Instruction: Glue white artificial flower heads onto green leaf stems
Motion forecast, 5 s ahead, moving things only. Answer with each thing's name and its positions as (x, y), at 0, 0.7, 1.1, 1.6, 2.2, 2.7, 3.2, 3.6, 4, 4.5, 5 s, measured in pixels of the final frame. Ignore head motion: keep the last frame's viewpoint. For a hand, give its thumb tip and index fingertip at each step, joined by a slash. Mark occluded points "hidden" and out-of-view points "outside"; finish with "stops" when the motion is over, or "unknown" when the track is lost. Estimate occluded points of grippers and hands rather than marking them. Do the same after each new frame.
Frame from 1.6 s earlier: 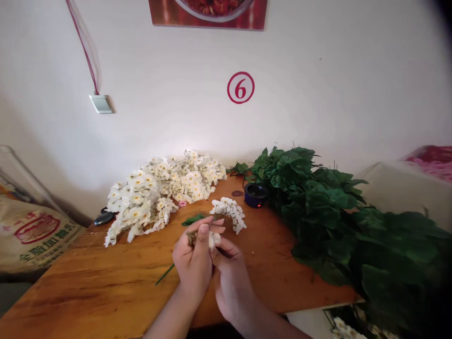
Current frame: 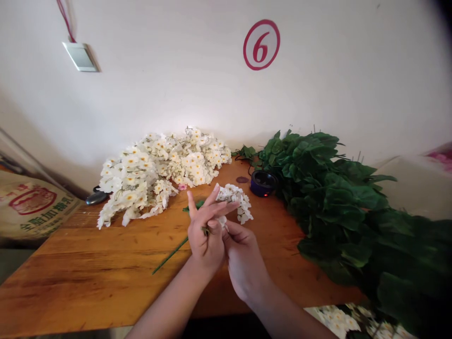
white flower sprig: (219, 224) (276, 167) (278, 165) (278, 163) (266, 174) (258, 178) (237, 215) stops
green leaf stem with white flowers: (198, 204) (211, 222) (218, 228) (216, 229) (217, 226) (218, 228) stops
left hand: (218, 220)/(229, 206) (204, 208)/(205, 208) (216, 222)/(211, 220) (211, 221)/(207, 225) (213, 218)/(208, 225) (213, 224)/(209, 231) (214, 228)/(210, 233) stops
right hand: (214, 226)/(210, 235) (283, 165)/(278, 165) (283, 161)/(280, 165) (282, 160)/(279, 163) (269, 172)/(267, 176) (260, 175)/(260, 177) (239, 213)/(239, 214) (244, 213)/(244, 212) stops

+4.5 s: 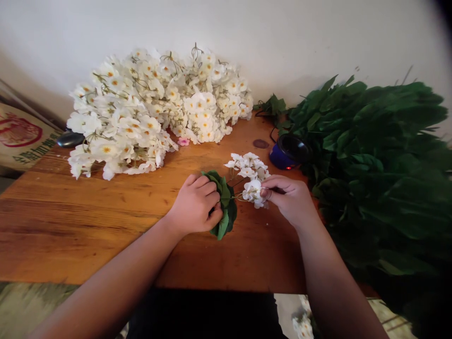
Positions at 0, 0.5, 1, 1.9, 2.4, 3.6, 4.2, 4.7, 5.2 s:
white flower sprig: (254, 192) (254, 192) (253, 191) (250, 191) (245, 189) (252, 184) (248, 162) (249, 120) hidden
green leaf stem with white flowers: (225, 201) (224, 201) (225, 201) (225, 203) (224, 201) (226, 203) (219, 194) (198, 185) (215, 189)
left hand: (220, 203)/(213, 207) (219, 203)/(213, 207) (221, 203)/(215, 206) (220, 200)/(220, 208) (217, 199)/(218, 208) (222, 197)/(218, 206) (215, 184)/(208, 195) (193, 178)/(190, 177) (211, 181)/(213, 180)
right hand: (259, 191)/(259, 190) (260, 191)/(261, 190) (258, 189)/(258, 187) (238, 198)/(242, 204) (236, 198)/(247, 209) (248, 192)/(245, 185) (258, 194)/(270, 169) (242, 180)/(236, 176) (224, 179)/(226, 183)

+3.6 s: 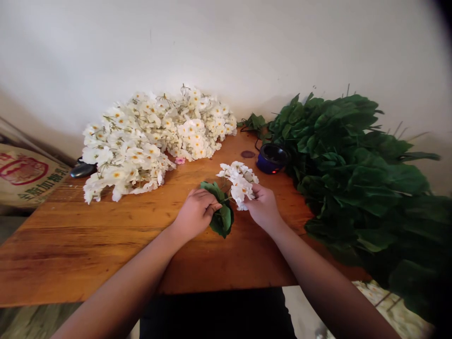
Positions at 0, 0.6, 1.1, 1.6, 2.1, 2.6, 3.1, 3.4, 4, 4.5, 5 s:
white flower sprig: (241, 189) (234, 171) (227, 140) hidden hidden hidden hidden hidden hidden hidden hidden
green leaf stem with white flowers: (221, 208) (213, 200) (194, 193) (209, 196) (219, 205) (219, 207) (218, 207) (213, 203) (213, 213) (212, 209) (216, 207)
white flower sprig: hidden hidden hidden hidden hidden hidden hidden hidden hidden (214, 160) (214, 296)
left hand: (217, 203)/(215, 211) (209, 192)/(204, 202) (190, 187)/(188, 188) (206, 189)/(207, 189) (229, 223)/(235, 194) (203, 225)/(215, 221) (217, 207)/(211, 210) (210, 206)/(208, 210) (207, 208)/(204, 211) (203, 202)/(203, 203) (200, 310)/(219, 236)
right hand: (238, 196)/(236, 191) (243, 195)/(251, 174) (229, 184)/(225, 183) (216, 187)/(218, 190) (220, 194)/(222, 199) (222, 193)/(224, 198) (222, 195)/(224, 200) (219, 196)/(217, 195) (151, 166)/(135, 161) (225, 176)/(221, 166) (244, 323)/(208, 305)

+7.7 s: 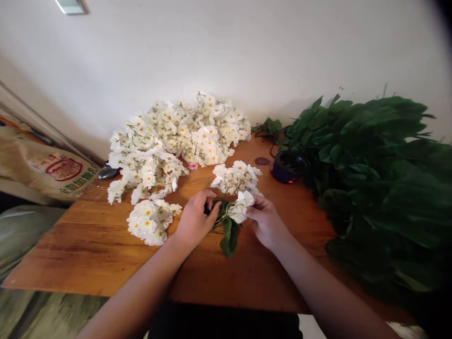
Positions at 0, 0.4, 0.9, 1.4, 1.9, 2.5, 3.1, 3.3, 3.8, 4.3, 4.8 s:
white flower sprig: (241, 206) (246, 201) (315, 141) (297, 152) (296, 152) (292, 155) (258, 194) (260, 194) (256, 196) (256, 196) (251, 193)
left hand: (219, 204)/(217, 200) (223, 214)/(220, 215) (220, 212)/(217, 216) (221, 212)/(216, 217) (219, 212)/(216, 219) (218, 219)/(220, 217) (224, 210)/(224, 213) (226, 210)/(223, 215) (227, 211)/(223, 214) stops
right hand: (243, 209)/(248, 207) (248, 204)/(255, 207) (315, 144)/(318, 149) (298, 153)/(300, 156) (297, 154)/(299, 158) (291, 153)/(297, 162) (258, 198)/(267, 201) (261, 196)/(270, 200) (256, 198)/(266, 201) (256, 199)/(267, 202) (258, 205)/(255, 188)

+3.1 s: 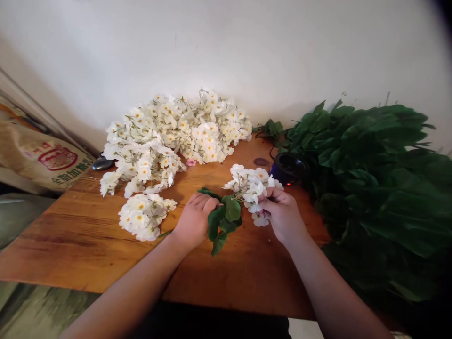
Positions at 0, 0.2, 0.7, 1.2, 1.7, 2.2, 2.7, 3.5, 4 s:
green leaf stem with white flowers: (225, 215) (226, 217) (225, 218) (225, 219) (227, 220) (227, 222) (227, 224) stops
white flower sprig: (255, 194) (257, 194) (253, 196) (254, 195) (249, 192) (251, 191) (250, 193) (245, 194) (240, 196)
left hand: (220, 208)/(219, 211) (222, 209)/(218, 213) (223, 210)/(219, 212) (223, 211)/(218, 212) (224, 213)/(221, 213) (222, 213)/(221, 214) (224, 216)/(222, 218) (226, 219)/(223, 222) (219, 216)/(220, 221)
right hand: (255, 197)/(264, 201) (258, 195)/(267, 200) (253, 198)/(263, 201) (254, 199)/(264, 202) (255, 204)/(252, 187) (235, 206)/(249, 183) (238, 214)/(247, 187) (235, 207)/(242, 193) (230, 208)/(237, 196)

